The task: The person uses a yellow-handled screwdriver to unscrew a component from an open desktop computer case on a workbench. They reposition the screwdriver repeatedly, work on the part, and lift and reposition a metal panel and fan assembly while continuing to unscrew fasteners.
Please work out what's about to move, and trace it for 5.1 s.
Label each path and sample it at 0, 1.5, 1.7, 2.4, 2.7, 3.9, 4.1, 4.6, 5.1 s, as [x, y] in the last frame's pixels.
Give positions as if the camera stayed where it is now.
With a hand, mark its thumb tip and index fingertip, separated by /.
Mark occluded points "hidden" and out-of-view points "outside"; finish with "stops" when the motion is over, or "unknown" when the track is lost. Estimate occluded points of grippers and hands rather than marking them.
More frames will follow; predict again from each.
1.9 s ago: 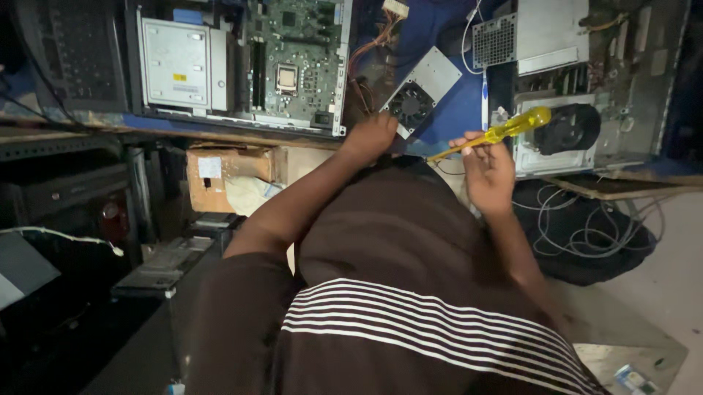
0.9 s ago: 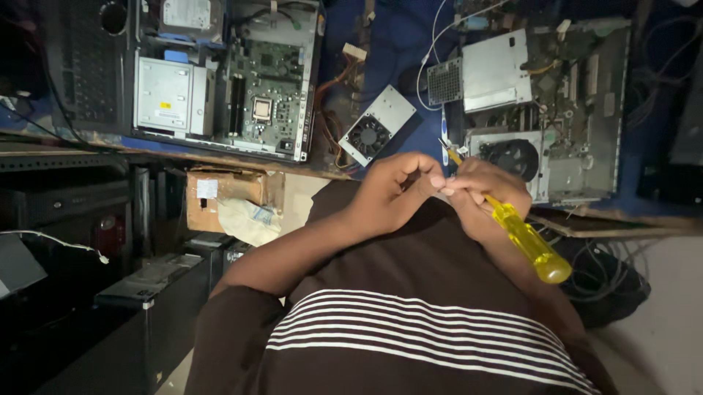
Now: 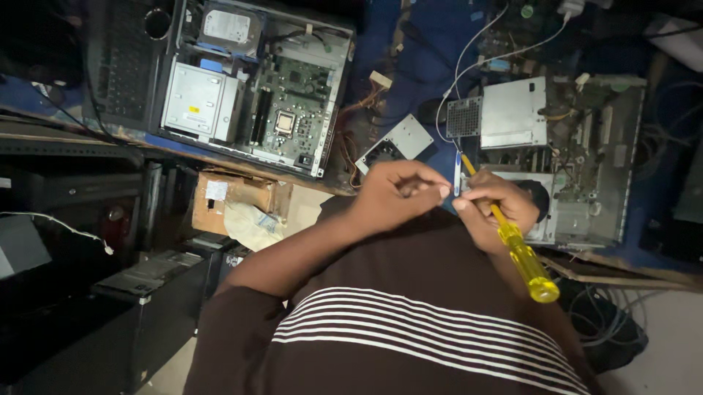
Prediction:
yellow-handled screwdriver: [507, 230] [509, 201] [526, 189] [537, 180] [460, 143] [383, 146] [375, 158] [374, 164] [375, 165]
left hand: [439, 193]/[445, 185] outside outside [413, 177]/[423, 166] [390, 169]/[396, 157] [369, 165]/[371, 153] [367, 168]/[371, 156] [378, 176]/[381, 163] [373, 176]/[385, 163]
right hand: [456, 198]/[466, 194] [477, 180]/[474, 179] [496, 171]/[488, 172] [525, 170]/[491, 183] [428, 140]/[421, 140] [375, 153]/[374, 133] [368, 166]/[367, 147] [398, 155]/[392, 170] [391, 160]/[392, 177]

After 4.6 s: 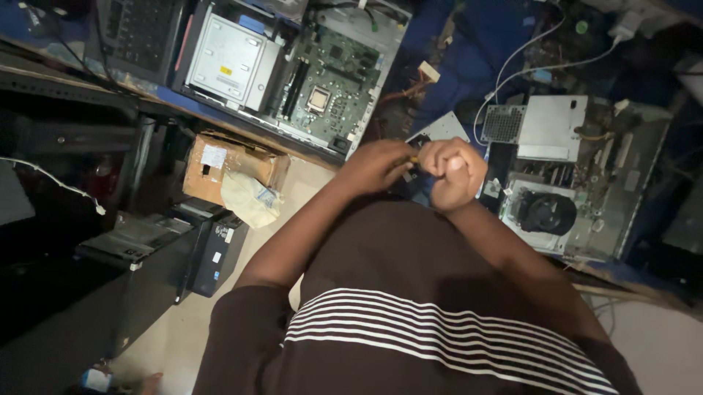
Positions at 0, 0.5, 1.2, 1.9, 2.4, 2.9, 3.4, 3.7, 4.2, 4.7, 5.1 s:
yellow-handled screwdriver: [426, 161] [427, 162] [433, 171] [426, 161] [428, 151] [452, 170] [438, 157] [437, 164] [436, 147] [441, 157] [438, 167]
left hand: [406, 169]/[412, 156] [405, 169]/[421, 158] [410, 166]/[420, 158] [421, 166]/[418, 152] [421, 156]/[421, 143] [424, 169]/[429, 160] [426, 161]/[431, 149] [426, 166]/[430, 155] [423, 154]/[426, 141] [423, 163]/[429, 153] [417, 165]/[425, 159]
right hand: [458, 157]/[440, 169] [451, 162]/[439, 176] [426, 189]/[445, 190] [460, 156]/[449, 172] [448, 140]/[448, 138] [486, 156]/[446, 172] [444, 164]/[448, 146] [466, 163]/[466, 182] [449, 151]/[463, 137] [453, 176]/[445, 149] [448, 164]/[446, 183]

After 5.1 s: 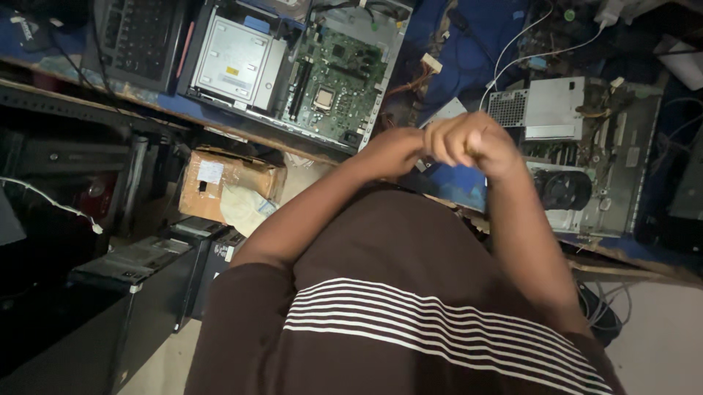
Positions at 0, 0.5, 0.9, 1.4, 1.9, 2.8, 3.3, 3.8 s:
yellow-handled screwdriver: [461, 144] [455, 150] [453, 132] [458, 131] [467, 141] [442, 138] [460, 132] [521, 136]
left hand: [427, 156]/[434, 149] [432, 158]/[434, 147] [433, 147]/[434, 135] [428, 147]/[438, 136] [427, 154]/[428, 142] [415, 148]/[408, 134] [388, 151]/[389, 141] [387, 158]/[385, 156]
right hand: [476, 135]/[468, 162] [472, 140]/[463, 158] [459, 156]/[469, 118] [497, 113]/[465, 120] [483, 123]/[468, 153] [430, 145]/[438, 126] [458, 138]/[468, 106] [525, 141]/[551, 109]

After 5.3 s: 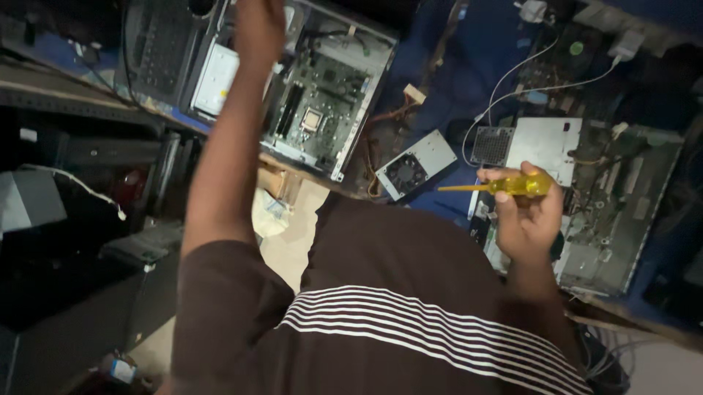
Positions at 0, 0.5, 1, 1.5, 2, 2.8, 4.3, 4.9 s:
yellow-handled screwdriver: [499, 188] [503, 179] [499, 177] [515, 188] [517, 238] [522, 262] [507, 246] [506, 255]
grey metal power supply with fan and wires: [416, 166] [416, 166] [416, 166] [422, 162] [419, 162] [419, 168] [422, 194] [424, 198]
right hand: [502, 192]/[524, 166] [508, 186]/[532, 159] [505, 185]/[528, 158] [521, 196]/[545, 176] [522, 244]/[545, 228] [524, 267]/[551, 250] [509, 252]/[534, 233] [509, 261]/[534, 242]

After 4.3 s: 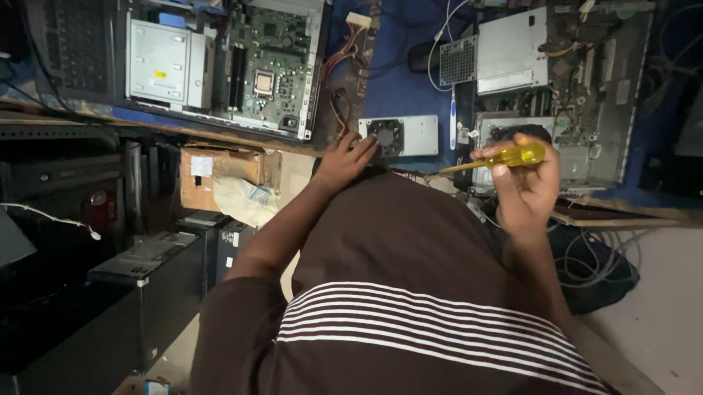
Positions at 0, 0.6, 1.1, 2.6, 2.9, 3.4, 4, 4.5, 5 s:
yellow-handled screwdriver: [494, 160] [495, 169] [494, 173] [497, 175] [499, 177] [514, 178] [496, 169] [500, 171] [505, 173]
grey metal power supply with fan and wires: [399, 136] [402, 139] [400, 136] [401, 136] [402, 134] [353, 135] [323, 136] [346, 129] [356, 123]
left hand: [363, 160]/[375, 144] [378, 161]/[384, 116] [374, 159]/[381, 114] [380, 168]/[381, 111] [388, 149]/[396, 115] [324, 144]/[348, 112] [282, 124]/[319, 107] [314, 112]/[346, 106] [336, 110]/[358, 112]
right hand: [497, 166]/[519, 138] [499, 175]/[520, 147] [497, 179]/[519, 151] [502, 180]/[522, 154] [503, 181]/[525, 155] [519, 181]/[543, 160] [501, 173]/[519, 150] [506, 173]/[526, 151] [513, 173]/[533, 155]

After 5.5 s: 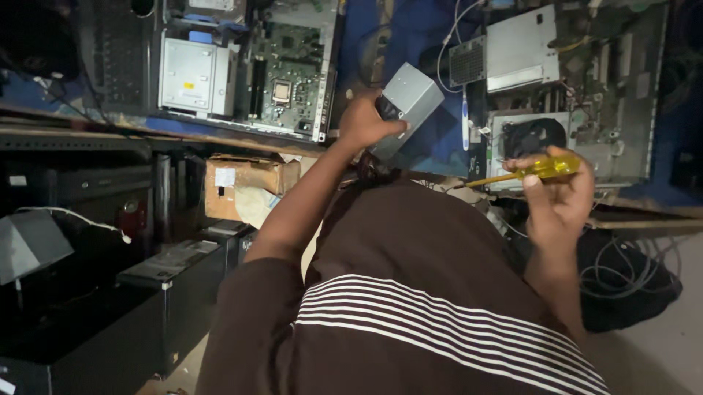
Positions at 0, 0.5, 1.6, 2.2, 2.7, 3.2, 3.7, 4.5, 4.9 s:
yellow-handled screwdriver: [524, 172] [530, 180] [484, 161] [467, 166] [462, 163] [466, 159] [480, 168] [479, 165] [457, 153]
grey metal power supply with fan and wires: [402, 108] [424, 116] [416, 126] [417, 130] [415, 130] [422, 128] [418, 128] stops
left hand: [403, 128]/[388, 97] [414, 144]/[412, 99] [395, 163]/[381, 124] [405, 166]/[402, 131] [404, 148]/[399, 131] [403, 167]/[408, 123] [388, 144]/[408, 112] [366, 195]/[365, 190] [361, 175]/[370, 181]
right hand: [530, 176]/[552, 155] [536, 185]/[560, 164] [489, 164]/[502, 135] [472, 171]/[487, 141] [468, 168]/[482, 138] [472, 164]/[488, 134] [484, 172]/[505, 144] [483, 165]/[494, 137] [464, 153]/[466, 126]

